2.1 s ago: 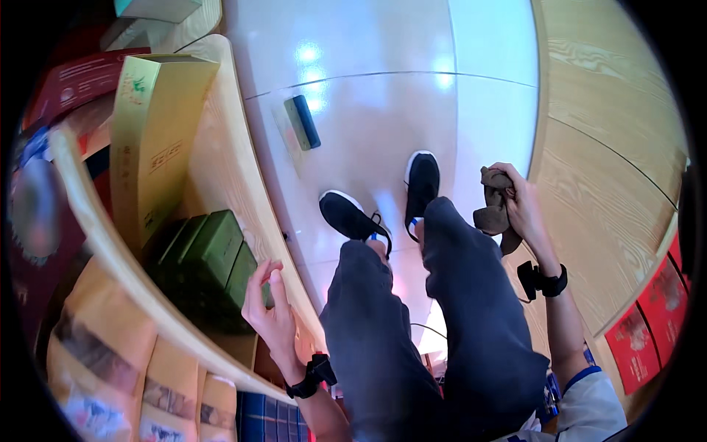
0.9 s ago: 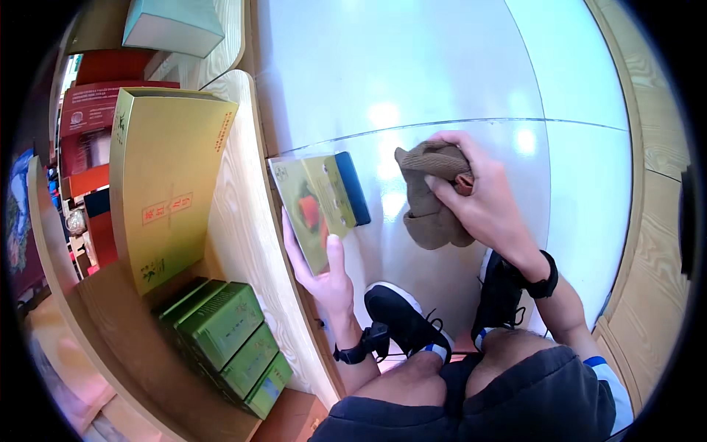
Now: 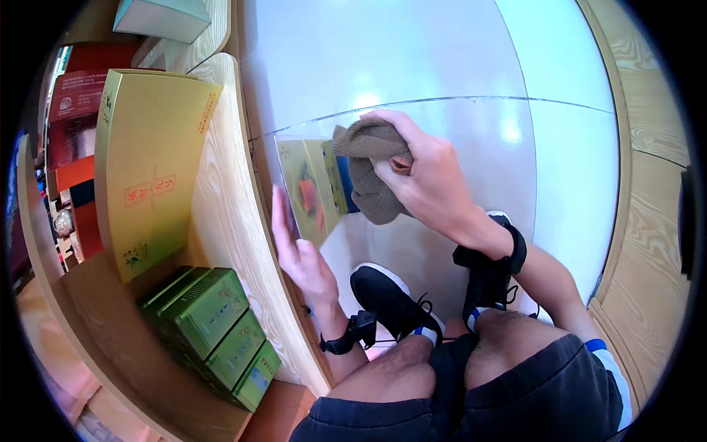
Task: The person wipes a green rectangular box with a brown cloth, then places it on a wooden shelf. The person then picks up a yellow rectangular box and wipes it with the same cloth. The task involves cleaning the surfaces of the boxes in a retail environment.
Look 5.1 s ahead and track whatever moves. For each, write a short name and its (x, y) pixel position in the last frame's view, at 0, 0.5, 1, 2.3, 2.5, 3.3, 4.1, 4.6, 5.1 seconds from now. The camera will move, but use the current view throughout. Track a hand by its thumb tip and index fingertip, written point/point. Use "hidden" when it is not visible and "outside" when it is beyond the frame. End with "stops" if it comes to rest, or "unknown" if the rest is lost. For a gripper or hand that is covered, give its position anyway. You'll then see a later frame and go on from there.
yellow-green acrylic sign with dark base: (312, 188) (286, 168) (304, 152) (307, 167) (305, 171) (311, 183) (313, 186) (316, 186) (331, 174)
brown cloth: (372, 166) (309, 165) (312, 211) (327, 231) (338, 231) (386, 225) (399, 233) (395, 203) (363, 171)
left hand: (297, 235)/(274, 189) (287, 185)/(281, 149) (275, 188)/(273, 158) (243, 206)/(269, 155) (237, 211)/(267, 155) (241, 210)/(264, 158) (245, 209)/(264, 165) (304, 204)/(297, 182) (325, 179)/(325, 164)
right hand: (383, 159)/(368, 119) (321, 152)/(294, 109) (321, 202)/(281, 157) (334, 240)/(297, 193) (335, 244)/(300, 202) (343, 263)/(311, 234) (375, 264)/(338, 234) (389, 197)/(387, 167) (350, 155)/(344, 126)

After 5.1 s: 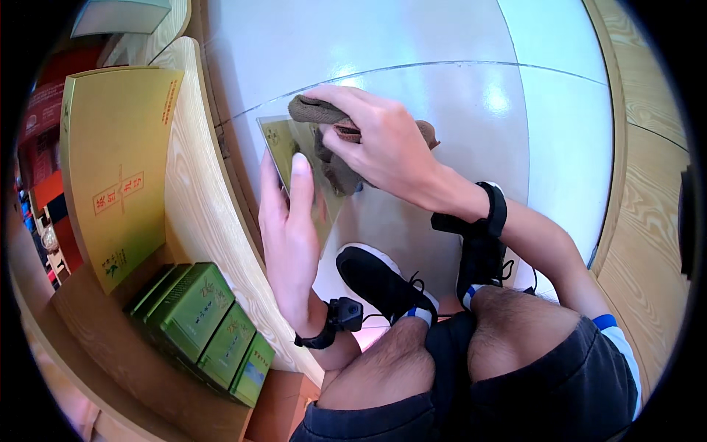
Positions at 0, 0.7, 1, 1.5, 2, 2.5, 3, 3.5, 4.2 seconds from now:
yellow-green acrylic sign with dark base: (300, 152) (285, 153) (299, 171) (294, 157) (297, 166) (301, 168) (301, 168) (303, 171) (309, 168)
brown cloth: (338, 146) (326, 165) (329, 184) (346, 204) (360, 223) (378, 229) (396, 230) (366, 158) (345, 169)
left hand: (295, 158)/(296, 142) (283, 154)/(313, 149) (273, 157)/(304, 147) (271, 160)/(304, 153) (268, 162)/(301, 162) (269, 160)/(298, 157) (269, 161)/(296, 155) (272, 158)/(300, 154) (281, 158)/(303, 147)
right hand: (323, 129)/(314, 98) (316, 145)/(291, 112) (320, 165)/(296, 137) (334, 196)/(310, 164) (348, 218)/(318, 186) (357, 240)/(330, 210) (368, 247)/(339, 223) (349, 120)/(331, 100) (327, 141)/(304, 112)

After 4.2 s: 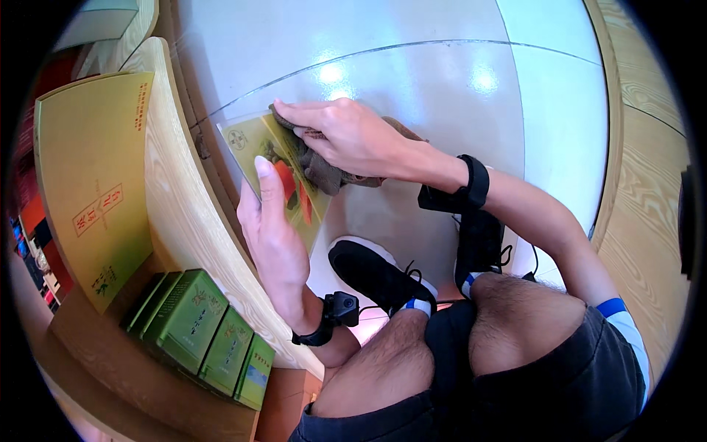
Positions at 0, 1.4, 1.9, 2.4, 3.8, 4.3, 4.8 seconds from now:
yellow-green acrylic sign with dark base: (285, 166) (275, 169) stops
brown cloth: (326, 161) (358, 208) (364, 220) (375, 228) (322, 157) (327, 157) (337, 176)
left hand: (252, 160)/(278, 143) (236, 168)/(265, 151) (236, 168)/(267, 153) (235, 168)/(265, 153) (242, 166)/(273, 152) (241, 165)/(271, 148) (241, 168)/(267, 149)
right hand: (304, 133)/(277, 104) (328, 189)/(301, 165) (340, 204)/(308, 177) (351, 222)/(324, 192) (291, 114)/(278, 105) (296, 124)/(282, 111) (308, 147)/(292, 134)

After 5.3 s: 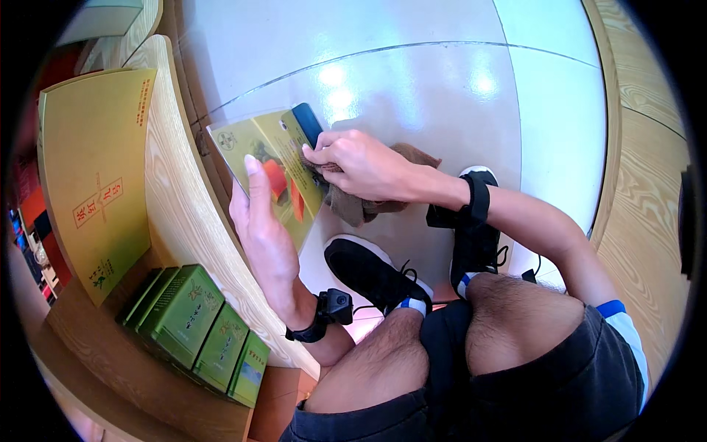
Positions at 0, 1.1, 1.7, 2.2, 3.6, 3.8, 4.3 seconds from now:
brown cloth: (358, 194) (376, 223) (359, 153) (325, 153) (348, 183) (360, 192) (368, 205)
right hand: (322, 167)/(307, 153) (339, 209)/(335, 195) (327, 122)/(319, 101) (297, 124)/(280, 103) (325, 156)/(299, 141) (335, 165)/(311, 148) (340, 183)/(321, 166)

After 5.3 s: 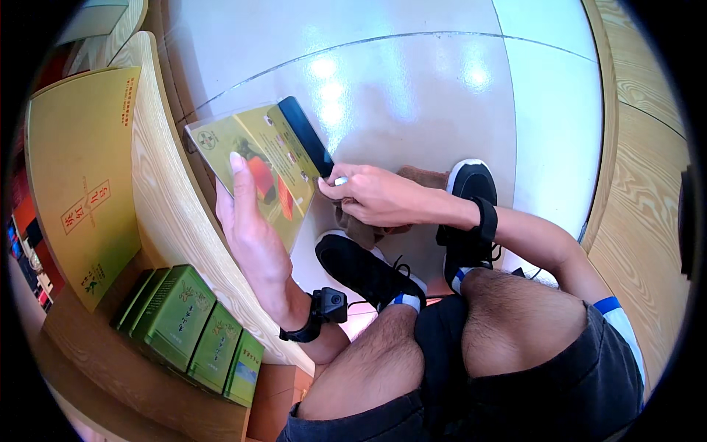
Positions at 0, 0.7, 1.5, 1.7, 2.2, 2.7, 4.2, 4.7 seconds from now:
brown cloth: (369, 215) (344, 137) (332, 148) (336, 151) (345, 159) (353, 174) (388, 162) (387, 89)
right hand: (343, 200)/(323, 188) (313, 98)/(311, 94) (294, 118)/(289, 105) (297, 123)/(292, 112) (302, 133)/(296, 123) (316, 145)/(311, 142) (344, 137)/(335, 135) (303, 118)/(291, 102)

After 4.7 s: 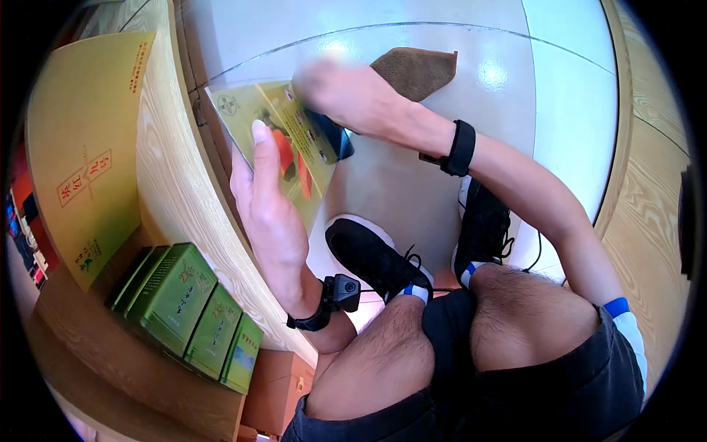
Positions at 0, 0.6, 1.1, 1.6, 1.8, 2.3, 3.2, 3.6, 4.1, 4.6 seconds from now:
brown cloth: (411, 75) (415, 84) (418, 94) (421, 104) (424, 110) (429, 131) (434, 141) (426, 85) (407, 79) (410, 88)
right hand: (322, 97)/(311, 80) (326, 109)/(327, 96) (328, 118)/(331, 104) (335, 130)/(337, 117) (340, 136)/(341, 122) (356, 165)/(355, 151) (364, 181)/(367, 173) (342, 99)/(333, 81) (320, 101)/(317, 81) (327, 115)/(327, 97)

